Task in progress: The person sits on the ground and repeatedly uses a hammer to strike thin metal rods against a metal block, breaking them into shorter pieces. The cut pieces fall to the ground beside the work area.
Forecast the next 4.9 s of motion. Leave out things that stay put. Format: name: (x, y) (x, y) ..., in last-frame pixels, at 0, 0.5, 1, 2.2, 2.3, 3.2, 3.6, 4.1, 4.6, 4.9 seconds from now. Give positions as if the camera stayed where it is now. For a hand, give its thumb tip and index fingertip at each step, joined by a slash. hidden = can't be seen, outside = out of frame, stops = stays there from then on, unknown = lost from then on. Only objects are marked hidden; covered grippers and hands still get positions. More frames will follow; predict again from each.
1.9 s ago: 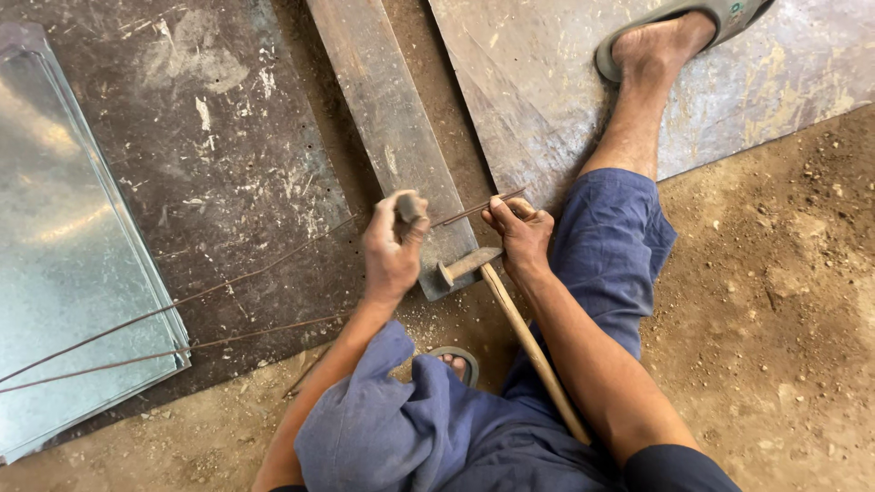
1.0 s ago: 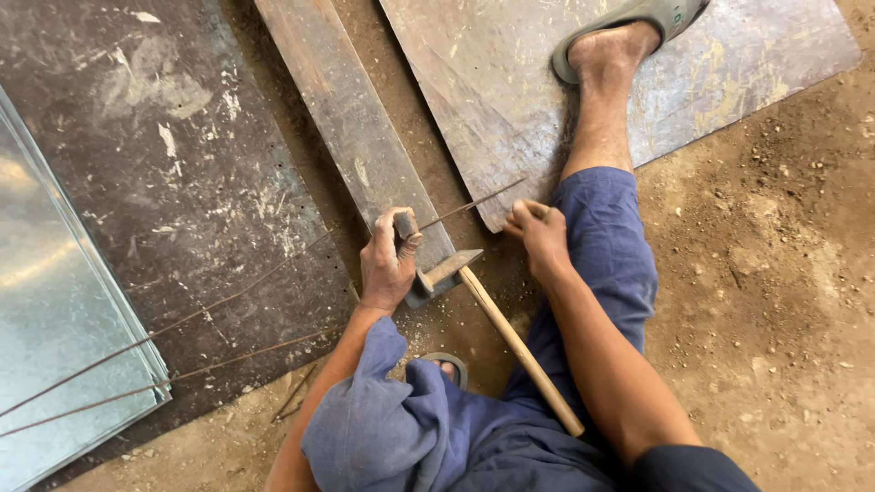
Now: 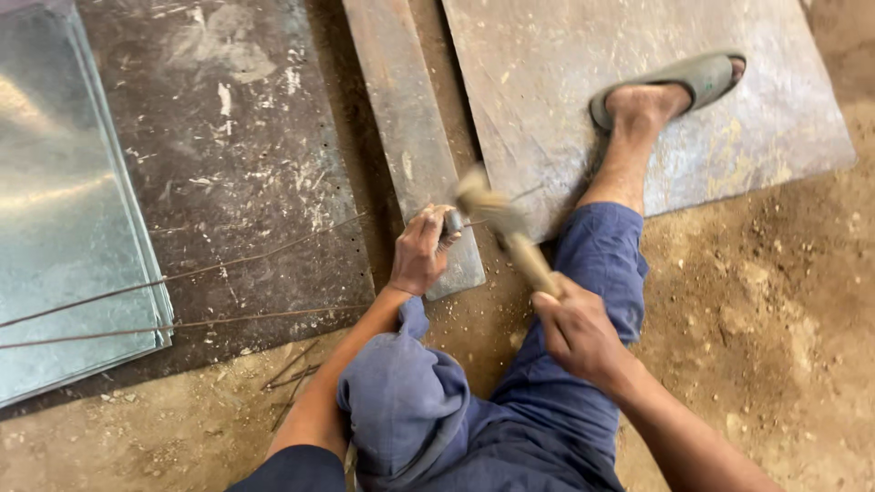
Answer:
wooden-handled hammer: (526, 260) (620, 298) (761, 336) (510, 343) (510, 343) (529, 288) (538, 288) (531, 296) (534, 305) (480, 335)
short steel chisel: (453, 221) (457, 219) (458, 218) (425, 198) stops
short thin metal rod: (472, 223) (476, 220) (478, 220) (489, 197) (488, 207) (463, 234) (465, 233) (459, 236) (435, 225) (416, 238)
left hand: (452, 233)/(448, 206) (457, 227)/(446, 202) (457, 229)/(448, 204) (432, 212)/(426, 186) (444, 208)/(432, 185) (445, 240)/(443, 232) (444, 242)/(443, 233) (447, 244)/(448, 231) (443, 228)/(441, 227) (406, 246)/(409, 246)
right hand: (541, 286)/(542, 308) (563, 281)/(566, 307) (613, 292)/(606, 321) (513, 242)/(504, 261) (501, 250)/(491, 269) (521, 288)/(522, 307) (532, 283)/(526, 312) (524, 283)/(523, 301) (530, 292)/(530, 316) (471, 328)/(476, 357)

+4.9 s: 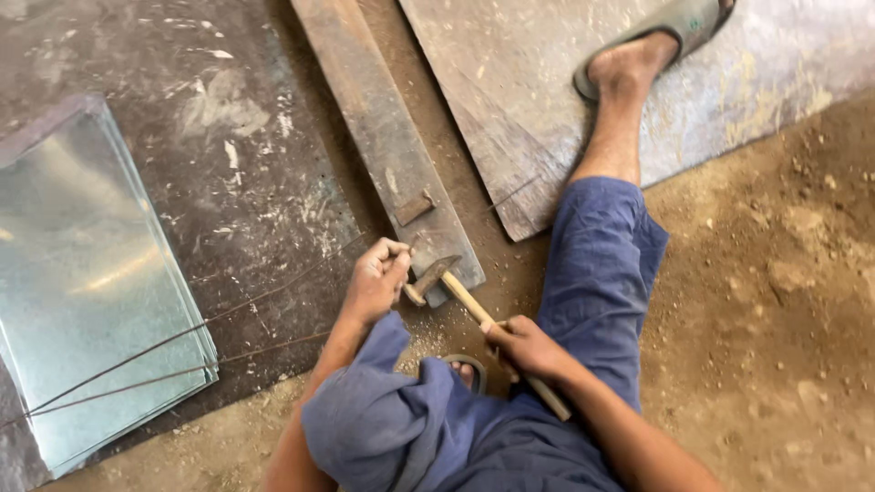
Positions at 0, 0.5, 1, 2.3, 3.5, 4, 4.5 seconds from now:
short thin metal rod: (414, 245) (438, 261) (436, 261) (434, 227) (363, 317) hidden hidden
left hand: (405, 254)/(409, 254) (425, 274)/(434, 273) (423, 270)/(429, 268) (422, 232)/(421, 231) (340, 323)/(351, 317) outside outside
right hand: (483, 325)/(493, 353) (452, 272)/(466, 278) (448, 260)/(452, 276) (516, 308)/(514, 336) (414, 279)/(420, 277) unknown

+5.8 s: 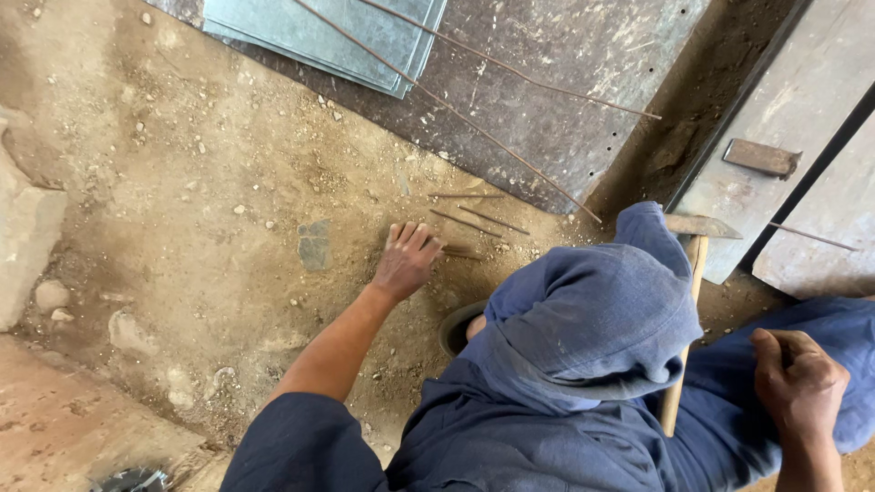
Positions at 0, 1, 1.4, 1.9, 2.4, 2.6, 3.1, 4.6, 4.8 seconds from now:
short steel chisel: (762, 159) (762, 159) (762, 159) (762, 159) (762, 159) (762, 159) (762, 159) (751, 188) (750, 186)
short thin metal rod: (813, 236) (813, 236) (813, 236) (775, 235) (822, 269) (742, 244) (770, 223) (770, 214) (804, 249)
long thin metal rod: (431, 96) (431, 96) (431, 96) (431, 96) (523, 62) (599, 93) (627, 115) (605, 91) (618, 90)
bunch of short rod pieces: (468, 224) (483, 219) (514, 230) stops
left hand: (442, 248)/(440, 238) (473, 226)/(473, 195) (472, 237)/(475, 212) (491, 187)/(499, 162) (604, 132)/(612, 126) (699, 173)/(721, 166) (703, 185)/(727, 183) (743, 206)/(767, 172) (741, 204)/(767, 169)
right hand: (763, 335)/(769, 342) (758, 328)/(763, 337) (806, 299)/(813, 295) (769, 247)/(769, 243) (857, 270)/(860, 263) (800, 259)/(804, 251) (807, 244)/(804, 233) (793, 237)/(791, 231) (825, 266)/(823, 268)

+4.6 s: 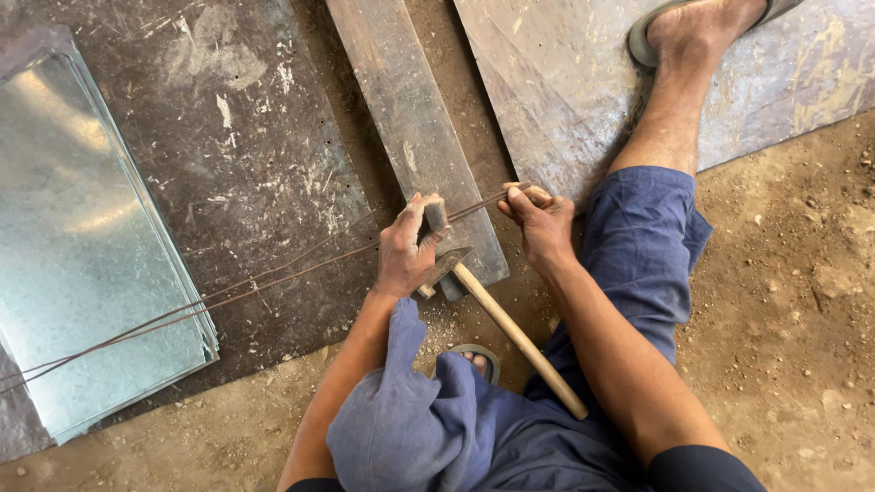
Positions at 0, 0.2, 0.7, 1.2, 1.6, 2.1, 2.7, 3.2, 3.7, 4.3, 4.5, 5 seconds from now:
wooden-handled hammer: (509, 328) (509, 328) (526, 328) (535, 274) (826, 288) (815, 260) (543, 327) (535, 340) stops
short steel chisel: (436, 216) (435, 215) (437, 210) (448, 207) (453, 200) (452, 199) (445, 192) (428, 176) stops
short thin metal rod: (476, 206) (530, 193) (548, 173) stops
long thin metal rod: (260, 288) (255, 291) (238, 299) (241, 296) (240, 296) (227, 303) (222, 309) (243, 297) (248, 332) (191, 344) (200, 374) (189, 409)
left hand: (449, 225)/(434, 199) (448, 224)/(433, 196) (446, 224)/(433, 194) (445, 218)/(436, 186) (442, 217)/(439, 184) (453, 213)/(439, 184) (454, 203)/(435, 176) (417, 208)/(408, 205) (398, 207)/(390, 218) (363, 259)/(353, 267) (361, 281)/(352, 291) (301, 256)/(306, 254)
right hand: (519, 190)/(515, 188) (565, 179)/(566, 179) (520, 334)/(539, 359) (543, 283)/(551, 300) (627, 263)/(624, 291) (653, 251)/(656, 293) (538, 325)/(544, 324) (468, 215)/(499, 216) (467, 196)/(485, 235) (438, 246)/(459, 253) (430, 264)/(446, 263) (423, 298)/(422, 295)

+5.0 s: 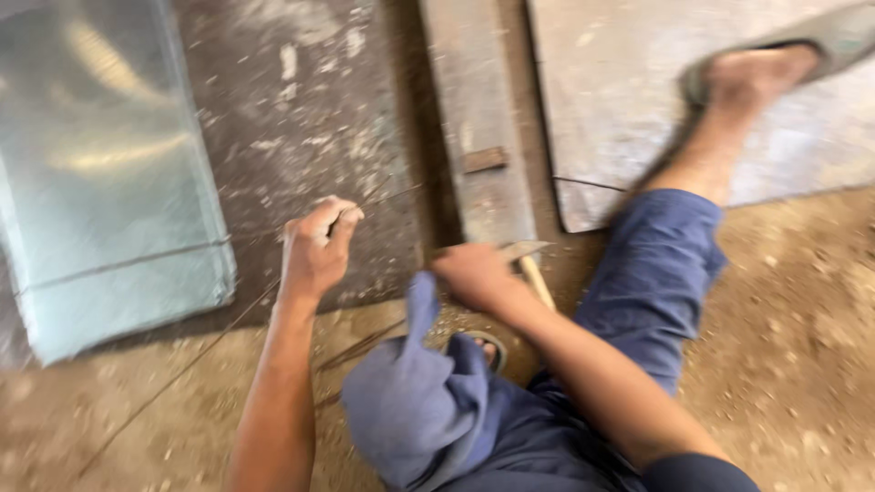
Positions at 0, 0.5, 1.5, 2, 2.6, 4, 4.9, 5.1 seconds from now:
wooden-handled hammer: (543, 291) (543, 291) (543, 291) (543, 291) (543, 291) (590, 339) (571, 257) (790, 174)
short steel chisel: (484, 160) (484, 160) (484, 160) (484, 160) (457, 170) (492, 191) (498, 191) (499, 186)
short thin metal rod: (591, 183) (593, 183) (538, 211) (494, 200) (503, 200) (593, 185) stops
long thin metal rod: (226, 332) (308, 321) (318, 238) (320, 246) (333, 240) (311, 233) (288, 229) (292, 228)
left hand: (356, 208)/(359, 208) (402, 246)/(407, 229) (449, 202)/(446, 199) (462, 187)/(461, 172) (474, 176)/(460, 156) (501, 202)/(489, 174) (497, 195)/(492, 167) (495, 194)/(490, 167)
right hand: (451, 279)/(450, 276) (565, 195)/(565, 196) (575, 196)/(571, 190) (534, 190)/(528, 187) (550, 187)/(546, 189) (558, 314)/(570, 343) (595, 243)/(603, 268) (748, 218)/(722, 251)

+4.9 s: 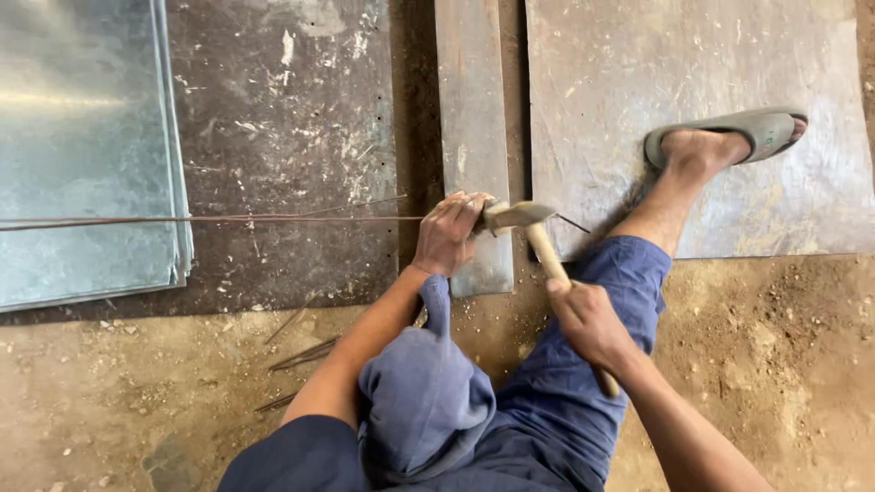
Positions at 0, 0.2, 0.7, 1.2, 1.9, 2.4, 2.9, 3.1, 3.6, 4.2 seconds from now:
wooden-handled hammer: (562, 287) (751, 242) (577, 337) (538, 349) stops
short steel chisel: (483, 216) (485, 211) (484, 212) (483, 180) (473, 181) stops
short thin metal rod: (570, 221) (570, 221) (570, 221) (570, 221) (570, 221) (570, 221) (570, 221) (570, 221) (551, 219) (581, 207)
long thin metal rod: (267, 219) (271, 218) (278, 219) (304, 219) (298, 259) (243, 275) (181, 307) (173, 299) (281, 246) (316, 231)
left hand: (481, 220)/(481, 193) (479, 218)/(479, 192) (475, 223)/(482, 194) (479, 193)/(482, 170) (466, 205)/(453, 211) (384, 261)/(373, 259) (334, 220)/(321, 234) (369, 222)/(361, 215) (475, 226)/(463, 215) (404, 222)/(401, 219)
right hand: (568, 277)/(570, 301) (700, 274)/(675, 299) (562, 321)/(565, 353) (519, 242)/(533, 249) (516, 213)/(517, 251) (461, 268)/(488, 283) (407, 290)/(411, 293) (365, 322)/(365, 315) (546, 224)/(550, 219) (565, 213)/(563, 207)

